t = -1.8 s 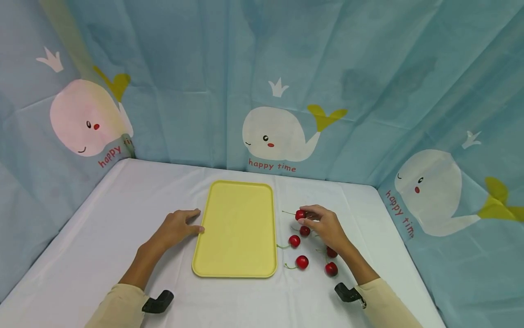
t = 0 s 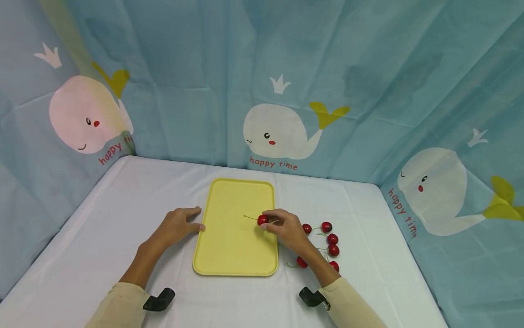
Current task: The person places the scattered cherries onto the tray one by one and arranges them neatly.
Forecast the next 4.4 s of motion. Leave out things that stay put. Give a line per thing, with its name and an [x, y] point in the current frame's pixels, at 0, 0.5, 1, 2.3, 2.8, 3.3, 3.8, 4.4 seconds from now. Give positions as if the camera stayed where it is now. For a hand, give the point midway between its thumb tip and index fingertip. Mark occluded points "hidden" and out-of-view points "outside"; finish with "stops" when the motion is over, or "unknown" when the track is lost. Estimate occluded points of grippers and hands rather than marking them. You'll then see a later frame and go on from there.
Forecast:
red cherry with stem: [263, 220] [254, 220] [244, 220] [229, 218] stops
right hand: [256, 222] [247, 221] [238, 221] [221, 219] [221, 220] [221, 220] [224, 220] [233, 220]

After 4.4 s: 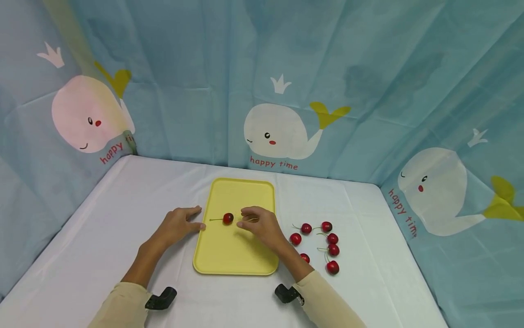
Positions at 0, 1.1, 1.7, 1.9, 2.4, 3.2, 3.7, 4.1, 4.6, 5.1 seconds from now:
right hand: [233, 219] [260, 221] [276, 222] [280, 223] [287, 229] [289, 238] stops

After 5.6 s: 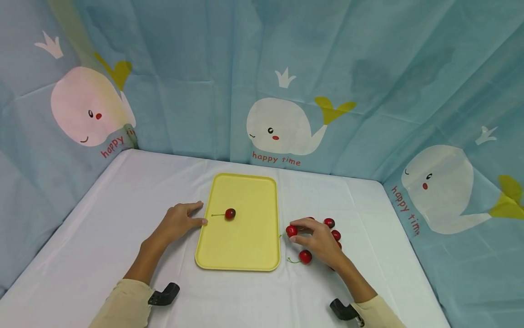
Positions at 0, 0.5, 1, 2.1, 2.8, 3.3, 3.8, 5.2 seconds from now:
red cherry with stem: [292, 231] [294, 231] [292, 229] [269, 228] [255, 229] [245, 229] [238, 228] [230, 227]
right hand: [286, 234] [288, 233] [286, 232] [262, 230] [248, 232] [237, 232] [231, 231] [221, 230]

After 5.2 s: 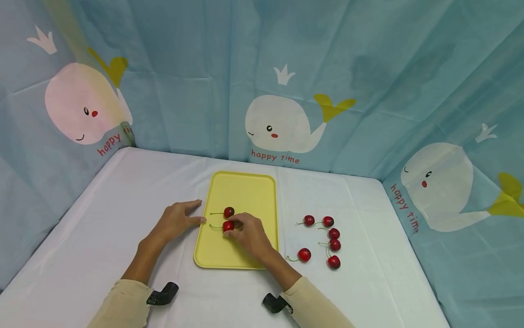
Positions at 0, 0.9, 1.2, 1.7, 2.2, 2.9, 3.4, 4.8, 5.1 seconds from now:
right hand: [219, 229] [223, 230] [228, 229] [238, 229] [255, 229] [269, 233] [279, 236] [298, 249] [297, 254]

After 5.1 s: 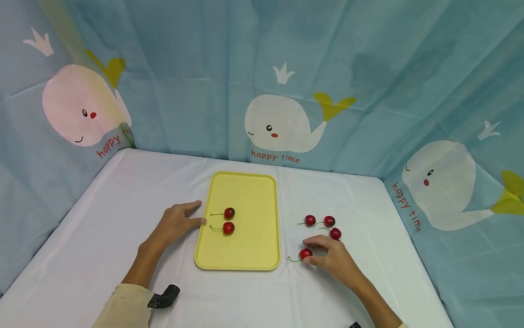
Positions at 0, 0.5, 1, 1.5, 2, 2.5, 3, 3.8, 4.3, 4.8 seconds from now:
red cherry with stem: [305, 255] [306, 255] [306, 255] [303, 250] [298, 248] [291, 244] [282, 241] [271, 241] [263, 242] [254, 243]
right hand: [298, 254] [298, 258] [298, 259] [297, 254] [291, 252] [284, 248] [276, 245] [264, 244] [256, 246] [247, 246]

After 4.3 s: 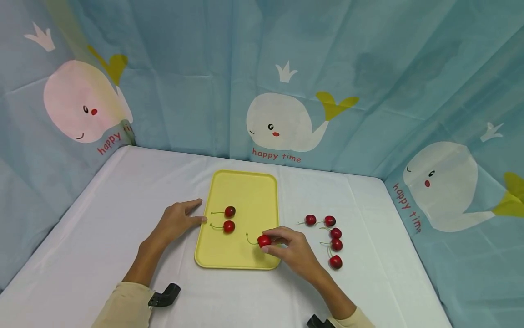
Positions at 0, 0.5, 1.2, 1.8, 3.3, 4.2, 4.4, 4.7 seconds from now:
red cherry with stem: [264, 241] [255, 242] [239, 243] [233, 240] [229, 242] stops
right hand: [257, 245] [247, 245] [231, 247] [224, 244] [220, 245] [229, 242] [236, 241] [243, 240]

